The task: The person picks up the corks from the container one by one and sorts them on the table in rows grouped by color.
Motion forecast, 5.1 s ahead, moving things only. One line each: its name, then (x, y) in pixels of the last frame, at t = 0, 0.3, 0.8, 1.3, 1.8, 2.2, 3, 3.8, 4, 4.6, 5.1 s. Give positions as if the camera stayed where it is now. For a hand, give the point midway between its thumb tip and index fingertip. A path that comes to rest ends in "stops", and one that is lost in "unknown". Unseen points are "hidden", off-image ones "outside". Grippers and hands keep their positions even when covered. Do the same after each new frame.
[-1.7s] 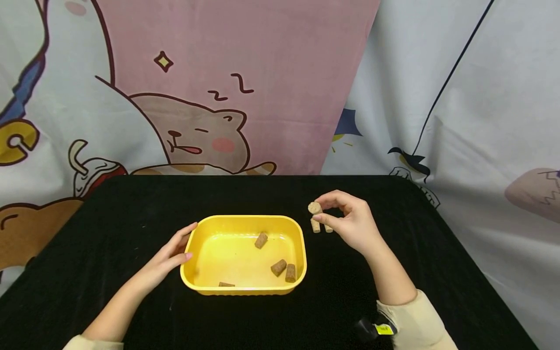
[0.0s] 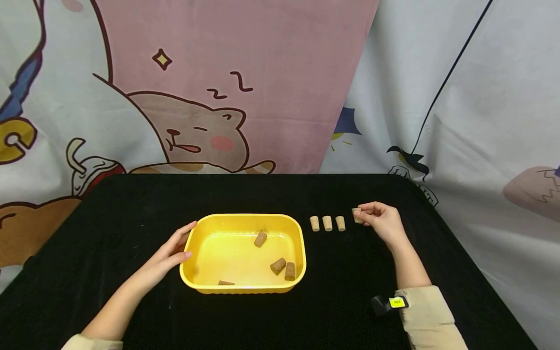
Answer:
right hand: (364, 210) (361, 215) (361, 218) (361, 219) (362, 217) (364, 207) (325, 211) (267, 262) (263, 270) (256, 284) (247, 284)

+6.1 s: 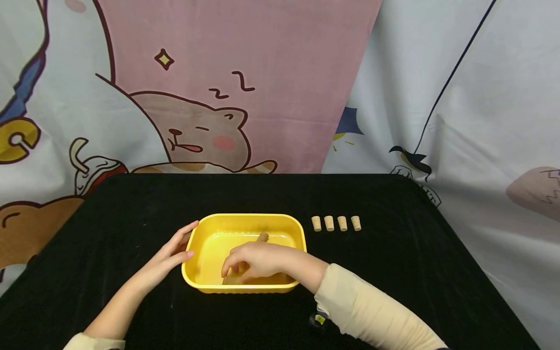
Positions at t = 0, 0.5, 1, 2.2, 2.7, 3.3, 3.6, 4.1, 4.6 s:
dark brown cork: (230, 281) (234, 269) (238, 257) (293, 233) (311, 232) (318, 236) (319, 241) (321, 245) (321, 245)
right hand: (236, 282) (240, 269) (245, 258) (301, 237) (320, 234) (327, 240) (328, 244) stops

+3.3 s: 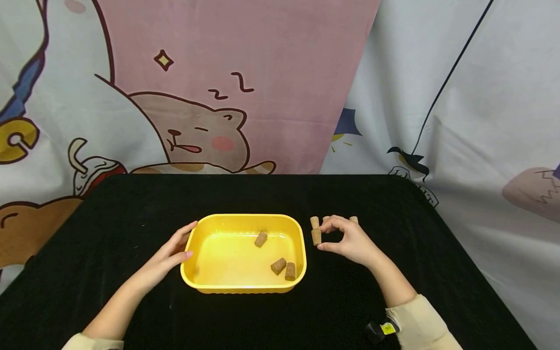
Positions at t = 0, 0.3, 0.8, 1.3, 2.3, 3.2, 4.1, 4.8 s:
right hand: (326, 240) (326, 244) (328, 247) (328, 248) (307, 239) (280, 259) (283, 269) (278, 265)

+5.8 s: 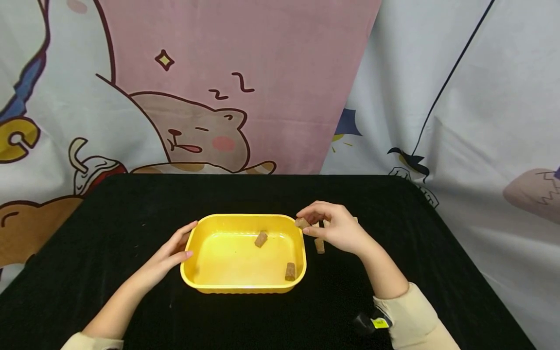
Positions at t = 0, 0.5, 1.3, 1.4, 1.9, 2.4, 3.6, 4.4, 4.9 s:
dark brown cork: (302, 224) (325, 223) (333, 237) (334, 239) (333, 242) (333, 244) hidden (332, 247) (332, 247)
right hand: (306, 225) (331, 223) (340, 235) (340, 237) (339, 239) (338, 242) (312, 240) (288, 264) (294, 273)

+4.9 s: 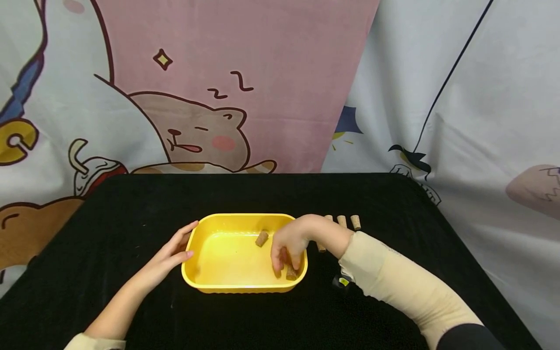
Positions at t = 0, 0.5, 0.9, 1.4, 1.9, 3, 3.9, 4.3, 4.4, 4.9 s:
dark brown cork: (291, 272) (292, 274) (292, 273) (289, 274) (279, 267) (299, 234) (341, 231) (346, 233) (347, 235) (349, 239)
right hand: (295, 272) (299, 277) (299, 278) (296, 277) (284, 269) (304, 235) (348, 230) (354, 232) (355, 233) (357, 237)

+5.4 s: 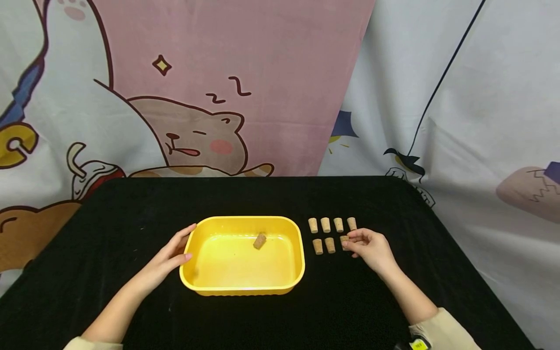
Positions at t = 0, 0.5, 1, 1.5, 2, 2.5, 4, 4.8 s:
right hand: (352, 240) (352, 241) (352, 232) (316, 229) (283, 239) (266, 239) (261, 242) (259, 238)

